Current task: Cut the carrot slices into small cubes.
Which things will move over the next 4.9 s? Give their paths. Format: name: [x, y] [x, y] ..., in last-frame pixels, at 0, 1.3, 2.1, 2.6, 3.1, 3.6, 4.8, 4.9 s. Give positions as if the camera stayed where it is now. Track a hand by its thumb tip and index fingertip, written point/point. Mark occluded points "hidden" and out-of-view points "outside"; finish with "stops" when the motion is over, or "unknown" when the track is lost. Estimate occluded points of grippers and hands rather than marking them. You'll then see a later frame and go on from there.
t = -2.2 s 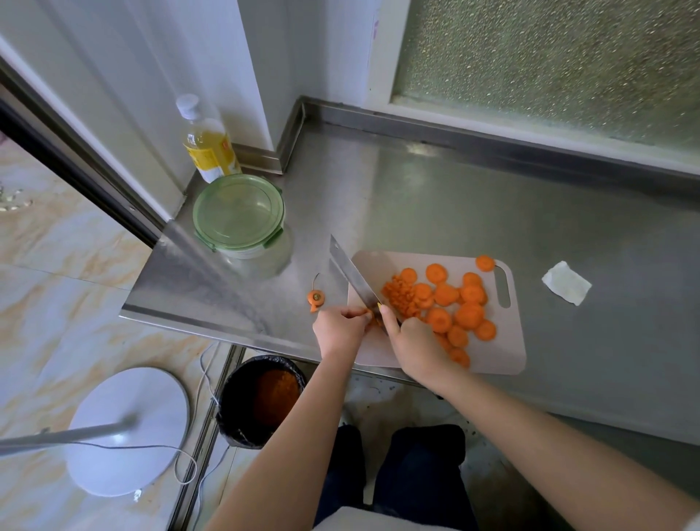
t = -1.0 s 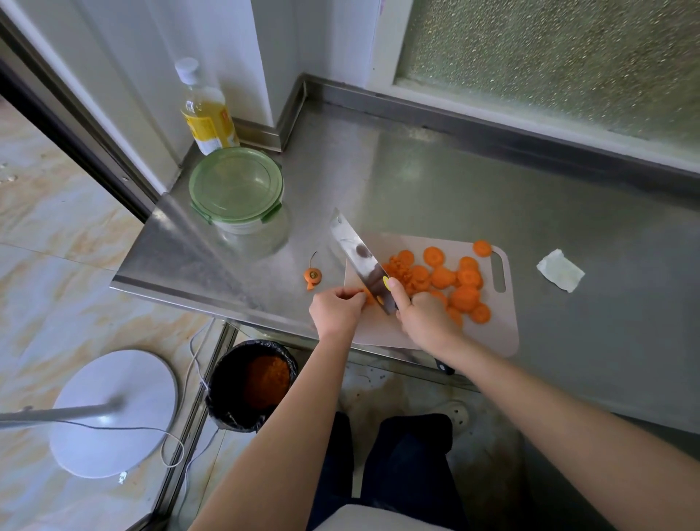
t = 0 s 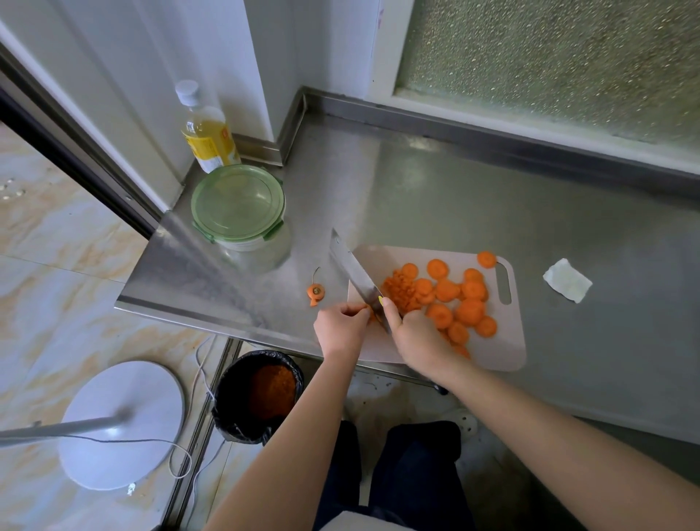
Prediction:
kitchen knife with black handle: [372, 296] [376, 300] [369, 296] [378, 300] [417, 284] [425, 291] [406, 334] [405, 334]
bunch of carrot strips: [371, 314] [371, 315] [373, 318] [373, 316] [377, 304] [376, 307] [396, 307] [396, 305]
left hand: [365, 308]/[367, 307] [363, 309]/[366, 308] [363, 309]/[367, 308] [364, 310]/[369, 308] [360, 310]/[367, 297] [366, 306]/[385, 296] [403, 321]/[401, 299] [401, 318]/[402, 300]
right hand: [383, 303]/[399, 333] [389, 295]/[405, 342] [404, 316]/[414, 286] [389, 296]/[404, 342] [430, 283]/[438, 325] [435, 285]/[448, 331] [406, 343]/[442, 348] [404, 343]/[443, 345]

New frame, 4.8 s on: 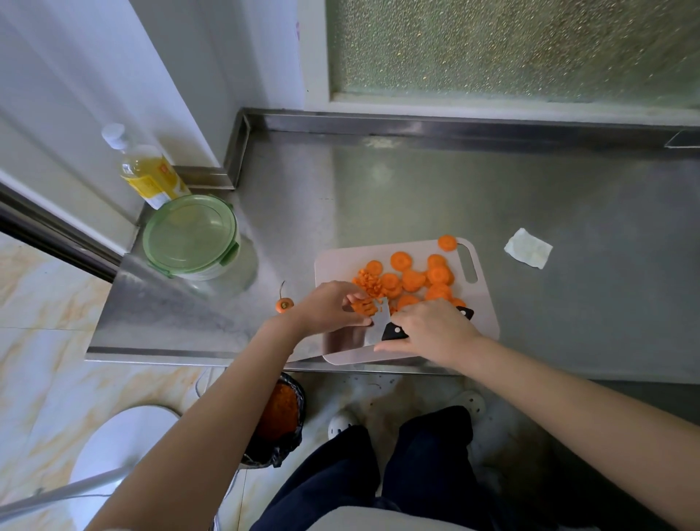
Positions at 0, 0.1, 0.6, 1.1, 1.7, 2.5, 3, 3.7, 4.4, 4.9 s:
kitchen knife with black handle: [374, 332] [373, 331] [377, 325] [383, 316] [379, 327] [373, 265] [377, 270] [373, 300] [364, 304] [355, 297]
bunch of carrot strips: [363, 307] [363, 305] [361, 290] [334, 267] [339, 297] [345, 305] [350, 309] stops
left hand: [371, 319]/[368, 297] [369, 316]/[369, 298] [361, 291]/[365, 289] [334, 270]/[337, 266] [350, 310]/[350, 298] [340, 290]/[339, 290] [363, 315]/[357, 296] [346, 320]/[343, 303] [343, 317]/[349, 314] [344, 315]/[351, 312]
right hand: [373, 340]/[412, 338] [372, 340]/[412, 335] [377, 334]/[415, 329] [384, 330]/[426, 321] [386, 337]/[428, 332] [388, 279]/[403, 315] [389, 282]/[400, 319] [383, 296]/[390, 340] [374, 304]/[390, 342] [364, 305]/[384, 349]

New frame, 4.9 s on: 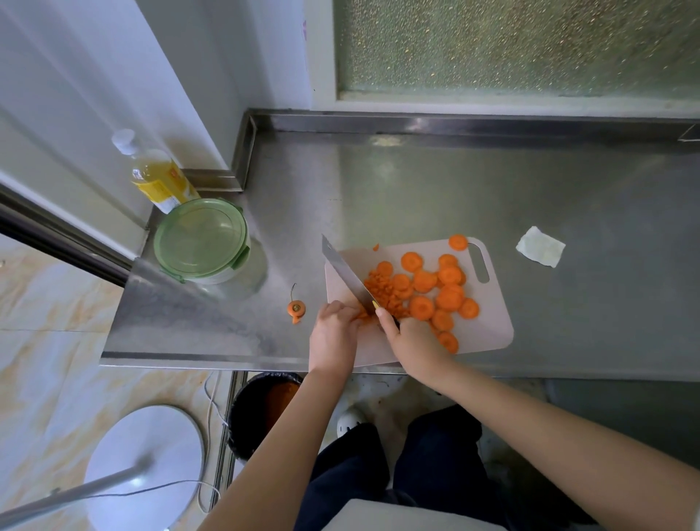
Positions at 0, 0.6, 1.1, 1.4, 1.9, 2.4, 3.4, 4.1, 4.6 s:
kitchen knife with black handle: [367, 299] [377, 307] [374, 309] [365, 302] [374, 304] [376, 314] [364, 306] [372, 316] [363, 313]
left hand: [356, 317]/[363, 313] [350, 320]/[358, 316] [348, 319]/[359, 316] [347, 321]/[357, 321] [353, 324]/[357, 319] [352, 321]/[356, 315] [353, 319]/[358, 311] [347, 322]/[351, 313] [342, 322]/[350, 321]
right hand: [377, 307]/[398, 351] [390, 304]/[404, 352] [386, 312]/[397, 342] [375, 312]/[394, 352] [388, 308]/[407, 353] [391, 316]/[408, 360] [376, 308]/[398, 354] [383, 311]/[406, 358] [374, 318]/[388, 352]

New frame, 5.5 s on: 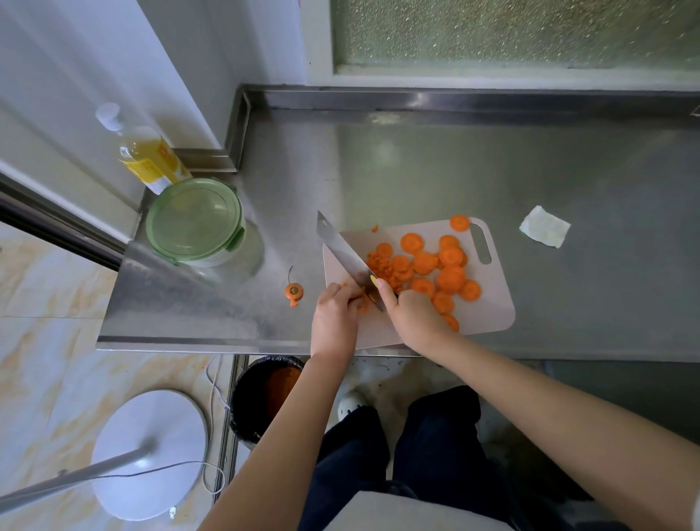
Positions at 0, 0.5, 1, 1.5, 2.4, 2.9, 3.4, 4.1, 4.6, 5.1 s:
kitchen knife with black handle: [365, 278] [371, 286] [357, 288] [358, 279] [353, 283] [378, 263] [441, 224] [454, 225] [451, 229] [379, 280]
small stack of round carrot slices: [384, 251] [384, 251] [384, 251] [384, 251] [384, 251] [384, 251] [384, 250] [394, 254] [398, 262] [316, 254]
left hand: [351, 303]/[360, 298] [357, 309]/[353, 294] [343, 313]/[354, 308] [347, 309]/[354, 303] [344, 310]/[349, 310] [355, 303]/[364, 297] [386, 242]/[377, 229] [404, 268]/[399, 258] [404, 276]/[399, 257] [322, 251]/[306, 254]
right hand: [377, 280]/[394, 324] [386, 288]/[396, 328] [374, 297]/[386, 327] [370, 284]/[388, 327] [369, 292]/[381, 325] [393, 265]/[404, 308] [456, 227]/[454, 274] [466, 229]/[468, 275] [464, 233]/[462, 279] [384, 288]/[399, 326]

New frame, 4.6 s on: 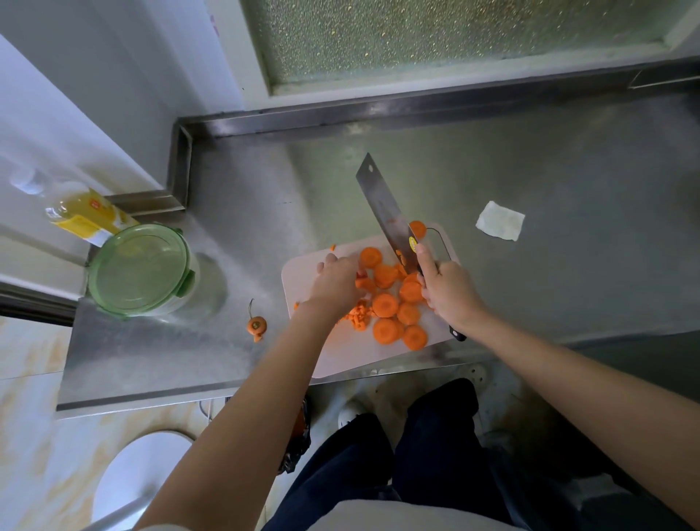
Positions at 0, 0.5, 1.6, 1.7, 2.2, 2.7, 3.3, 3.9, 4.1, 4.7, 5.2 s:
kitchen knife with black handle: [402, 241] [336, 304] [346, 307] [345, 309] [343, 308] [340, 311] [340, 311] [342, 316] [341, 319] [331, 309] [331, 306]
small stack of round carrot slices: [360, 278] [267, 288] [323, 316] stops
left hand: [367, 292]/[360, 273] [274, 284]/[257, 290] [327, 316]/[315, 305] [326, 318]/[314, 306] [320, 315]/[313, 310] stops
right hand: [416, 244]/[421, 290] [343, 312]/[364, 348] [352, 316]/[372, 353] [350, 316]/[370, 354] [354, 308]/[376, 355] [350, 313]/[372, 349] [351, 310]/[375, 355] [357, 309]/[380, 358] [355, 313]/[379, 358] [343, 315]/[363, 356] [341, 305]/[366, 350]

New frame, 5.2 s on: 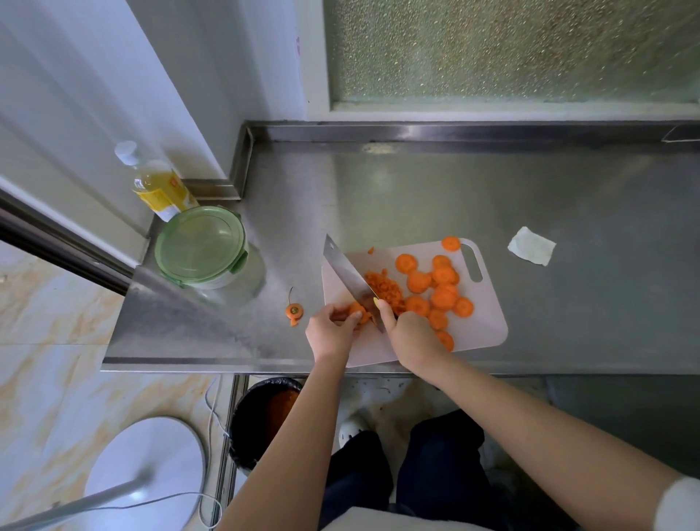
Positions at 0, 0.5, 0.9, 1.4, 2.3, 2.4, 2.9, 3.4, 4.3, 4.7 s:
kitchen knife with black handle: [369, 300] [370, 299] [374, 303] [376, 313] [371, 295] [373, 298] [367, 305] [355, 299] [369, 294] [368, 305]
right hand: [378, 300]/[397, 344] [384, 295]/[394, 336] [387, 304]/[394, 326] [395, 313]/[397, 317] [385, 293]/[394, 338] [386, 295]/[394, 339] [382, 306]/[396, 344] [368, 305]/[389, 343] [378, 289]/[396, 333] [379, 300]/[398, 346]

